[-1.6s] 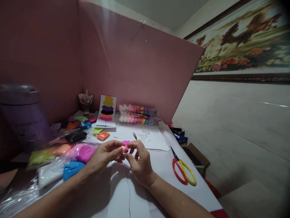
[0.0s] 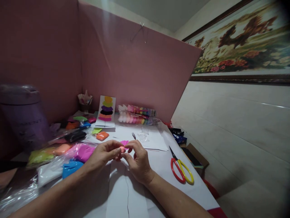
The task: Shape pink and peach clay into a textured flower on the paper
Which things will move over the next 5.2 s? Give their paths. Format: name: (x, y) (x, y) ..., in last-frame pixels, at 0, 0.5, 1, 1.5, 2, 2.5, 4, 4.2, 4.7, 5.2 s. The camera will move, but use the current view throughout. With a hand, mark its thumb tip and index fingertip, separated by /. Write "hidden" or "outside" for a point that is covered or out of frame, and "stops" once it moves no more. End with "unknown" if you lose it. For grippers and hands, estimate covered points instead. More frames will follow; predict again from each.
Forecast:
small peach clay ball: (122, 150) (114, 140) (116, 141) (117, 144) (117, 142) (116, 142) (121, 146) (122, 148) stops
left hand: (125, 148)/(124, 149) (117, 136)/(115, 138) (119, 137)/(116, 143) (121, 141)/(118, 147) (119, 138)/(118, 145) (119, 137)/(119, 143) (123, 142)/(121, 149) (126, 148)/(125, 145) stops
right hand: (124, 152)/(123, 150) (145, 136)/(140, 137) (143, 137)/(137, 139) (143, 138)/(136, 140) (142, 138)/(136, 141) (142, 138)/(135, 142) (140, 139)/(134, 143) stops

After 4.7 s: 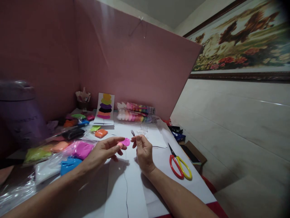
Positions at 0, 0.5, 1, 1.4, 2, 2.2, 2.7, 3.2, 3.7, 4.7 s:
left hand: (124, 145)/(125, 141) (125, 146)/(125, 142) (126, 147)/(124, 143) (124, 141)/(124, 144) (125, 144)/(124, 145) (125, 148)/(120, 146) (126, 149)/(121, 146) (125, 147)/(121, 143) (126, 146)/(123, 143) (125, 143)/(125, 144)

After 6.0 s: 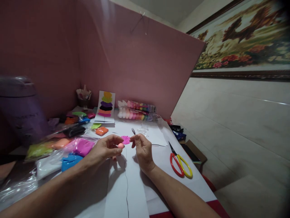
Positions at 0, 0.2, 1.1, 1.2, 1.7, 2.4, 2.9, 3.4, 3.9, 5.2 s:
left hand: (126, 147)/(123, 142) (125, 140)/(121, 146) (126, 143)/(125, 142) (126, 145)/(124, 142) (127, 147)/(124, 145) (127, 145)/(123, 146) (127, 147)/(121, 145) (123, 148)/(121, 148) (120, 146)/(120, 146) (119, 144)/(119, 146)
right hand: (136, 135)/(130, 141) (136, 135)/(130, 141) (134, 136)/(131, 140) (133, 136)/(131, 140) (133, 139)/(131, 138) (129, 141)/(130, 138) (127, 144)/(130, 141) (126, 146)/(129, 142) (126, 145)/(130, 140) (124, 144)/(129, 142)

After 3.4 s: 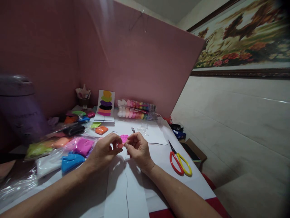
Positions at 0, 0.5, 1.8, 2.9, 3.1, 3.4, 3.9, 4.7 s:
small peach clay ball: (121, 145) (120, 144) (119, 143) (118, 139) stops
left hand: (122, 146)/(121, 146) (120, 145)/(120, 144) (118, 143)/(119, 144) (120, 140)/(122, 140) stops

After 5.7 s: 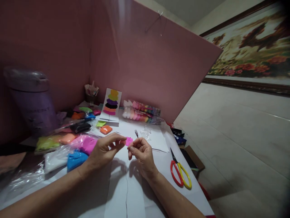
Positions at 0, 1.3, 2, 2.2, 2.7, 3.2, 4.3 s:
small peach clay ball: (124, 142) (130, 148) (130, 150) (130, 149) (130, 150) (128, 146) (129, 151)
left hand: (124, 144)/(127, 142) (128, 150)/(131, 150) (128, 151)/(132, 152) (128, 151)/(131, 151) (128, 150)/(131, 151) (127, 149)/(130, 149) (129, 152)/(132, 154)

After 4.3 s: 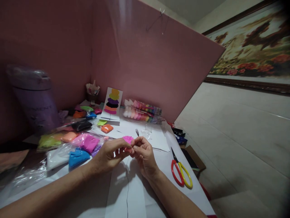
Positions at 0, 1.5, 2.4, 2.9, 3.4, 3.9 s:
small peach clay ball: (130, 150) (124, 138) (122, 140) (123, 140) (129, 148) (129, 148)
left hand: (130, 151)/(132, 152) (125, 140)/(126, 138) (125, 137)/(124, 136) (128, 140)/(127, 138) (131, 150)/(131, 147) (132, 150)/(131, 146)
right hand: (132, 146)/(136, 143) (133, 144)/(135, 144) (137, 139)/(138, 147) (136, 140)/(137, 148) (134, 141)/(134, 150) (133, 142)/(133, 150)

